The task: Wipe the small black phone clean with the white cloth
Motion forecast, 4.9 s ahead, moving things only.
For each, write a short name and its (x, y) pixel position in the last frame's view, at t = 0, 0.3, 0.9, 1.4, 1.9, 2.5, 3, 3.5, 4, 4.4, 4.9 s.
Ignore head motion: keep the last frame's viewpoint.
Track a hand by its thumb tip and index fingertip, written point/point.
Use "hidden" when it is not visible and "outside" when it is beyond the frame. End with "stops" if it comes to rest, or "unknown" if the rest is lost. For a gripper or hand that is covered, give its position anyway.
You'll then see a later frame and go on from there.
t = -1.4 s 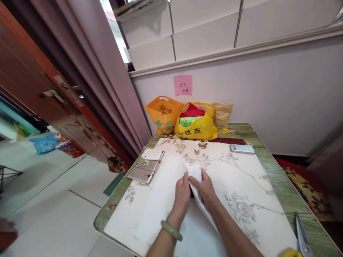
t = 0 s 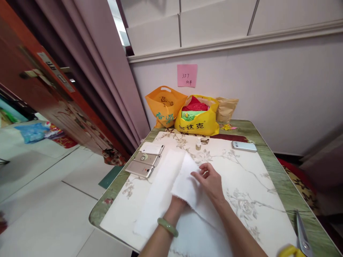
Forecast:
small black phone: hidden hidden (190, 194) (190, 191) (193, 186) (194, 187) (199, 191) (197, 190) (198, 184) (195, 193) (197, 187)
white cloth: (186, 203) (188, 204) (188, 211) (185, 212) (187, 215) (190, 211) (192, 213) (192, 212) (193, 210) stops
right hand: (193, 172)/(200, 170) (192, 173)/(199, 170) (200, 169)/(206, 161) (192, 181)/(196, 184) (205, 171)/(204, 172) (196, 176)/(199, 177) (202, 174)/(205, 180) (199, 175)/(201, 180) unknown

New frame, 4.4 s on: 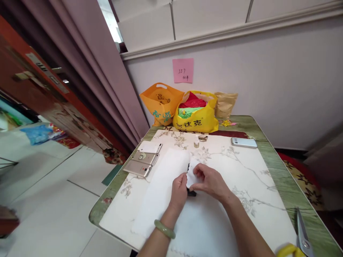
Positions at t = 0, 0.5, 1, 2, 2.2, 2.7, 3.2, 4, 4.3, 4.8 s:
small black phone: (191, 192) (193, 186) (198, 189) (196, 173) (189, 161) (199, 183) (187, 172) (189, 182) (197, 182) (193, 186)
left hand: (187, 175)/(191, 181) (190, 176)/(191, 185) (197, 178)/(197, 187) (193, 160)/(194, 171) (185, 154)/(187, 163) (198, 171)/(196, 175) (188, 171)/(188, 170) (198, 186)/(196, 179) (198, 179)/(199, 181) (197, 178)/(197, 179)
right hand: (192, 182)/(197, 176) (202, 167)/(199, 168) (201, 169)/(199, 173) (199, 167)/(199, 173) (197, 169)/(199, 177) (199, 167)/(199, 174) (199, 169)/(199, 172) (199, 169)/(200, 171) (202, 166)/(202, 173) (197, 169)/(199, 173)

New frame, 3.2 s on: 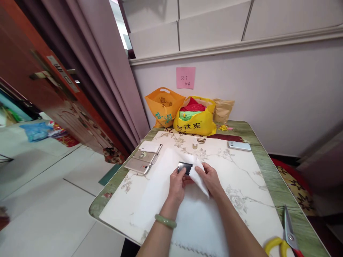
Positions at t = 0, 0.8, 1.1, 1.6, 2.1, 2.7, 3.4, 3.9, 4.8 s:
small black phone: (185, 169) (187, 179) (195, 178) (191, 182) (191, 174) (190, 174) (195, 179) (193, 177) (187, 169)
left hand: (187, 168)/(187, 168) (195, 181)/(193, 176) (196, 175)/(196, 177) (194, 174)/(194, 176) (189, 172)/(191, 174) (190, 169)/(189, 174) (196, 178)/(196, 186) (191, 167)/(191, 178) (183, 167)/(190, 165)
right hand: (197, 167)/(197, 170) (197, 166)/(198, 169) (199, 164)/(199, 171) (195, 167)/(197, 171) (201, 163)/(197, 168) (193, 167)/(194, 174) (201, 162)/(199, 167) (195, 165)/(193, 167) (210, 160)/(206, 165)

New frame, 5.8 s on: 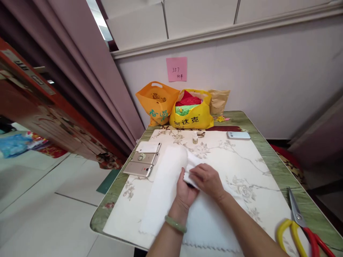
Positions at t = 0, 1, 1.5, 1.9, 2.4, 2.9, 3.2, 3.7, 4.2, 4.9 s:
small black phone: (190, 184) (193, 173) (190, 184) (191, 179) (193, 173) (196, 175) (198, 176) (196, 181) (195, 179) (192, 182)
white cloth: (193, 204) (198, 200) (193, 206) (190, 210) (195, 205) (200, 202) (199, 204) (197, 206) (196, 207) (190, 211)
left hand: (186, 167)/(194, 166) (183, 166)/(195, 163) (180, 167)/(193, 165) (183, 167)/(195, 166) (189, 169)/(194, 165) (198, 175)/(197, 168) (195, 172)/(194, 163) (182, 165)/(196, 164) (181, 165)/(195, 163) (179, 167)/(193, 166)
right hand: (193, 172)/(192, 170) (211, 156)/(211, 157) (197, 176)/(192, 169) (190, 192)/(189, 170) (200, 171)/(198, 161) (221, 152)/(221, 155) (215, 160)/(213, 163) (195, 186)/(191, 168) (196, 186)/(193, 168) (193, 196)/(189, 174)

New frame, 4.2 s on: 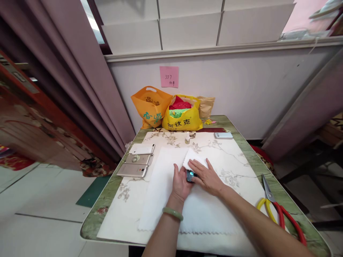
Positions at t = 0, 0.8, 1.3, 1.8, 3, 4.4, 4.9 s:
right hand: (192, 180)/(188, 164) (190, 187)/(186, 169) (183, 183)/(180, 165) (184, 190)/(181, 170) (185, 192)/(182, 171) (186, 166)/(185, 154) (195, 155)/(197, 148)

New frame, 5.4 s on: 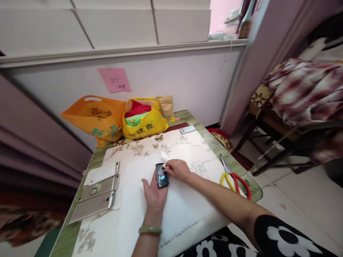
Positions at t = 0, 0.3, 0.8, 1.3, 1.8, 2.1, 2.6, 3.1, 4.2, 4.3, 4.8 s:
small black phone: (162, 175) (162, 178) (162, 183) (162, 183) (161, 182) (162, 182) (156, 185) (149, 175) (154, 185) (155, 187) (151, 178)
white cloth: (174, 201) (174, 202) (172, 202) (172, 202) (172, 202) (171, 201) (162, 212) stops
left hand: (143, 178)/(156, 166) (147, 179)/(157, 168) (146, 177)/(158, 167) (145, 176)/(158, 166) (146, 177)/(158, 168) (157, 177)/(160, 174) (154, 179)/(152, 177) (142, 165)/(144, 176) (158, 186)/(158, 188) (157, 181)/(159, 186) (150, 174)/(153, 181)
right hand: (165, 168)/(166, 167) (159, 174)/(159, 176) (154, 170)/(152, 162) (157, 170)/(153, 160) (159, 166)/(157, 159) (168, 155)/(167, 159) (157, 171)/(158, 176) (154, 177)/(158, 186) (158, 166)/(161, 172) (157, 166)/(159, 172) (159, 167)/(157, 173)

